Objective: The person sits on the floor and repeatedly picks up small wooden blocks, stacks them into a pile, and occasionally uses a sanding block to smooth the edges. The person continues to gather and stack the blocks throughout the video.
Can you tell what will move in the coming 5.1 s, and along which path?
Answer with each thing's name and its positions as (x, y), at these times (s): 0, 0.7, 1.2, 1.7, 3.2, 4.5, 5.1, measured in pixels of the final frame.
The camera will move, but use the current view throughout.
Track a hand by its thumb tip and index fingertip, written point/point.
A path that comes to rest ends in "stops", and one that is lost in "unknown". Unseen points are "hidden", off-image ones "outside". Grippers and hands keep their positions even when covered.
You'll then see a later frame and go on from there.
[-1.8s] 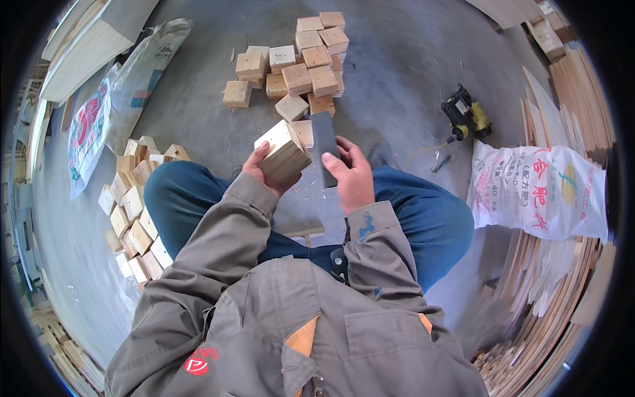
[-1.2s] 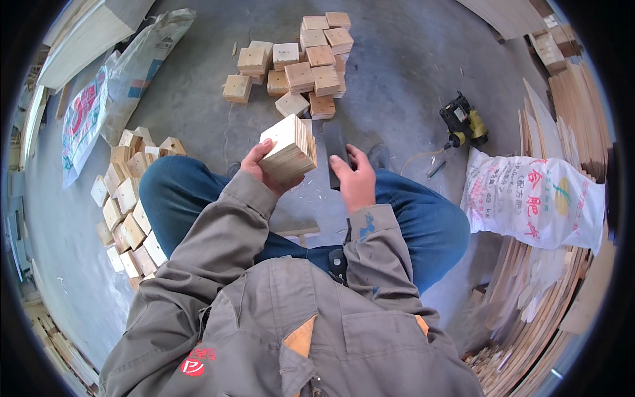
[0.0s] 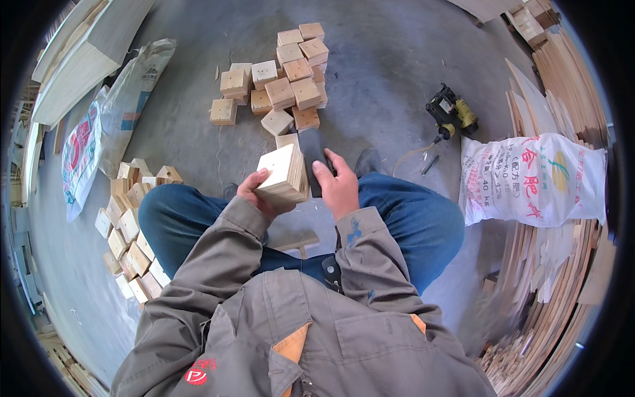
pale laminated wooden block: (283, 175) (267, 169) (279, 171) (271, 169) (272, 165) (258, 158) (274, 163)
dark gray sanding block: (314, 162) (296, 171) (329, 163) (305, 162) (323, 155) (303, 171) (320, 158)
left hand: (264, 170)/(281, 165) (256, 166)/(275, 159) (251, 168)/(281, 157) (245, 165)/(271, 157) (242, 163)/(272, 151) (242, 159)/(258, 154) (258, 163)/(270, 158)
right hand: (314, 166)/(322, 151) (299, 184)/(308, 158) (329, 164)/(341, 153) (307, 172)/(320, 151) (332, 157)/(328, 147) (308, 176)/(313, 157) (323, 165)/(329, 150)

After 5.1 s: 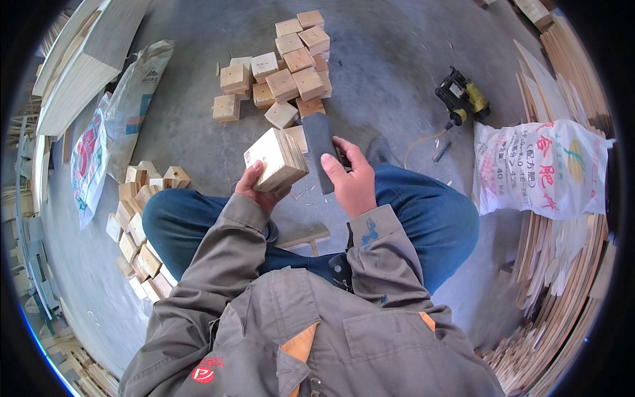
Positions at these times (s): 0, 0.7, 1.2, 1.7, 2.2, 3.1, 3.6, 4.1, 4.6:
pale laminated wooden block: (276, 160) (282, 169) (262, 156) (249, 164) (116, 261) (228, 306) (208, 291) (202, 292) (203, 294)
dark gray sanding block: (322, 153) (326, 150) (315, 168) (326, 159) (319, 153) (327, 165) (325, 171) stops
left hand: (258, 162)/(272, 155) (267, 180)/(275, 143) (257, 172)/(246, 140) (244, 190)/(227, 141) (121, 281)/(112, 261) (227, 315)/(231, 309) (204, 303)/(216, 299) (199, 303)/(208, 295) (216, 298)/(233, 295)
right hand: (325, 160)/(332, 143) (328, 156)/(336, 141) (317, 172)/(324, 157) (330, 160)/(341, 146) (325, 155)/(330, 139) (331, 167)/(337, 152) (328, 172)/(335, 155) stops

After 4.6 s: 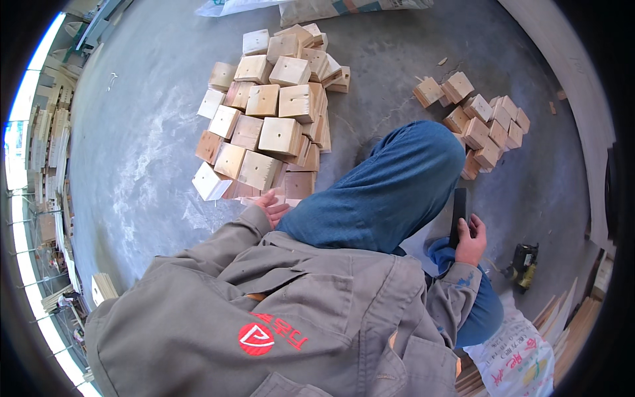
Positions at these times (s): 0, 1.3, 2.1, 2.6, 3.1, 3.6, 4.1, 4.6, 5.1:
dark gray sanding block: (458, 216) (516, 268) (509, 266) (514, 266) (489, 228) (485, 226) (490, 218) (490, 213) (486, 212)
laminated wooden block with dark streaks: (443, 167) (443, 167) (444, 171) (485, 185) (472, 203) (466, 180) (470, 192) (476, 187) (481, 167)
left hand: (270, 187)/(276, 198) (443, 163)/(462, 138) (436, 174)/(452, 161) (475, 176)/(483, 168) (462, 201)/(475, 174) (459, 171)/(455, 166) (460, 189)/(461, 183) (462, 189)/(469, 181) (468, 166)/(473, 164)
right hand: (463, 220)/(472, 215) (521, 286)/(517, 264) (526, 275)/(498, 269) (519, 281)/(514, 264) (487, 234)/(495, 226) (486, 228)/(490, 221) (487, 221)/(497, 216) (484, 217)/(501, 216) (485, 214)/(490, 211)

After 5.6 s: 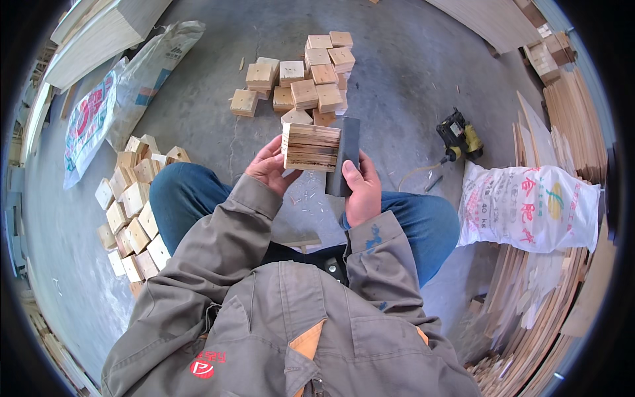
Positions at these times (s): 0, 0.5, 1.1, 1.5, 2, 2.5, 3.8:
laminated wooden block with dark streaks: (311, 147) (297, 151) (295, 148) (311, 147) (299, 157) (296, 152) (210, 105)
left hand: (281, 154)/(288, 135) (287, 158)/(293, 150) (276, 152)/(290, 148) (281, 154)/(297, 142) (293, 157)/(299, 149) (284, 153)/(292, 147) (174, 130)/(209, 105)
right hand: (349, 162)/(347, 147) (329, 169)/(346, 150) (329, 169)/(347, 152) (343, 165)/(351, 144) (330, 171)/(346, 149) (330, 174)/(347, 152) (335, 167)/(351, 151)

